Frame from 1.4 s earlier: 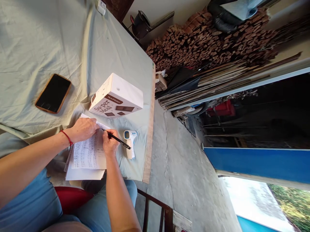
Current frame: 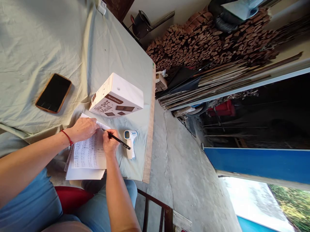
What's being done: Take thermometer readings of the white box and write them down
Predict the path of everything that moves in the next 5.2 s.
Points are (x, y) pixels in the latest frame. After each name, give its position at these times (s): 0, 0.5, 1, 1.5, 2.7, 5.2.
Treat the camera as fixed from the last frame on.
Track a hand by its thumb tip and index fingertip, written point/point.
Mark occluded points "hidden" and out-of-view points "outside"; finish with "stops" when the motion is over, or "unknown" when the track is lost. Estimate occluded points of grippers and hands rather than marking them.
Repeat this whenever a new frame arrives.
black pen: (117, 139) (119, 140) (118, 139) (119, 140) (133, 158) (132, 159)
left hand: (95, 129)/(93, 131) (95, 129)/(93, 131) (95, 129)/(94, 131) (94, 130)/(94, 131) (93, 116)/(92, 107) (96, 110)/(99, 98)
right hand: (106, 130)/(105, 132) (107, 131)/(107, 133) (107, 131)/(106, 133) (107, 131)/(107, 133) (134, 144)/(134, 143) (124, 145)/(131, 147)

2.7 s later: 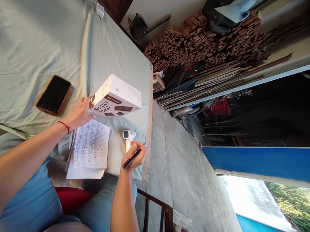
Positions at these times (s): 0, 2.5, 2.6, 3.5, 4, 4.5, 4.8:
white Super Meal box: (115, 99) (117, 98) (117, 100) (118, 106) stops
black pen: (133, 157) (131, 158) (129, 157) (118, 142) stops
left hand: (93, 116)/(92, 108) (96, 110)/(98, 99) (96, 112)/(99, 100) (96, 130)/(96, 126) (96, 129)/(95, 126) stops
right hand: (133, 143)/(133, 143) (124, 145)/(130, 146) (124, 145)/(130, 147) (107, 133)/(106, 134) stops

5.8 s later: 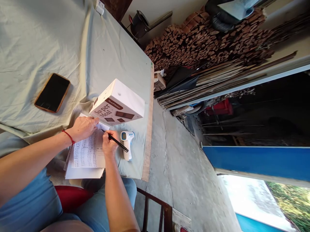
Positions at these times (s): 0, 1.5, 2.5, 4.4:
white Super Meal box: (117, 104) (117, 104) (115, 96) (118, 97)
white infrared thermometer: (127, 143) (127, 140) (117, 129) (121, 132)
black pen: (116, 141) (132, 155) (129, 148) (130, 153)
left hand: (95, 126)/(95, 125) (94, 117)/(95, 101) (98, 108)/(98, 105) (98, 110)/(98, 97)
right hand: (106, 132)/(105, 134) (125, 145)/(130, 145) (117, 134)/(121, 133) (119, 137)/(124, 137)

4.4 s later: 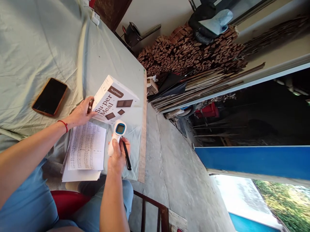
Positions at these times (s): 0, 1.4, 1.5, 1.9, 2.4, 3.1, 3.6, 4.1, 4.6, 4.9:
white infrared thermometer: (117, 135) (128, 146) stops
black pen: (126, 155) (115, 145) stops
left hand: (95, 114)/(95, 101) (93, 129)/(93, 129) stops
right hand: (116, 140)/(120, 139) (102, 136)/(101, 136) stops

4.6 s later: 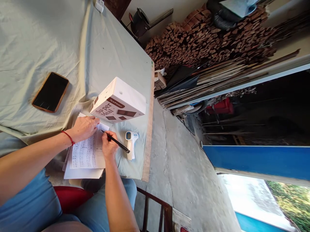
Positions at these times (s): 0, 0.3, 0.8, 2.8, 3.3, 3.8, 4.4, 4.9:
white Super Meal box: (118, 102) (118, 102) (118, 102) (116, 95) (116, 95) (117, 97) stops
white infrared thermometer: (131, 144) (131, 144) (131, 144) (117, 124) (116, 125) (126, 135) (130, 141) (131, 146)
black pen: (116, 142) (117, 142) (117, 141) (126, 147) (124, 146) (132, 156) (133, 162) (115, 144)
left hand: (95, 127)/(95, 125) (96, 127)/(95, 125) (96, 127)/(96, 125) (100, 106)/(98, 103) (100, 108)/(97, 104) unknown
right hand: (105, 133)/(104, 133) (105, 133)/(104, 133) (106, 133)/(104, 133) (117, 129)/(120, 132) (115, 127)/(118, 131) (124, 139)/(128, 140) (131, 145)/(130, 140) (105, 134)/(102, 134)

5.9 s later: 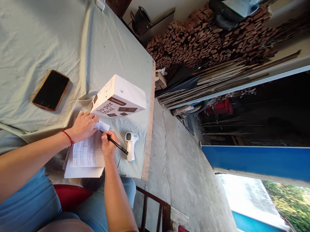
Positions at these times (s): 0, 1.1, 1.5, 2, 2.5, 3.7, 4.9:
white Super Meal box: (118, 99) (118, 99) (118, 99) (118, 99) (118, 99) (115, 92) (119, 97)
white infrared thermometer: (131, 145) (131, 145) (131, 145) (131, 145) (131, 145) (119, 124) (121, 129)
black pen: (115, 143) (116, 143) (116, 144) (117, 144) (116, 144) (131, 149) (127, 153)
left hand: (96, 128)/(95, 124) (95, 128)/(95, 123) (95, 128)/(95, 123) (95, 128)/(95, 123) (95, 128)/(95, 124) (99, 103)/(97, 102) (98, 111)/(100, 94)
right hand: (105, 132)/(103, 134) (106, 133)/(104, 134) (106, 133)/(104, 135) (107, 133)/(105, 135) (108, 133)/(106, 135) (120, 130)/(121, 132) (118, 134)/(124, 138)

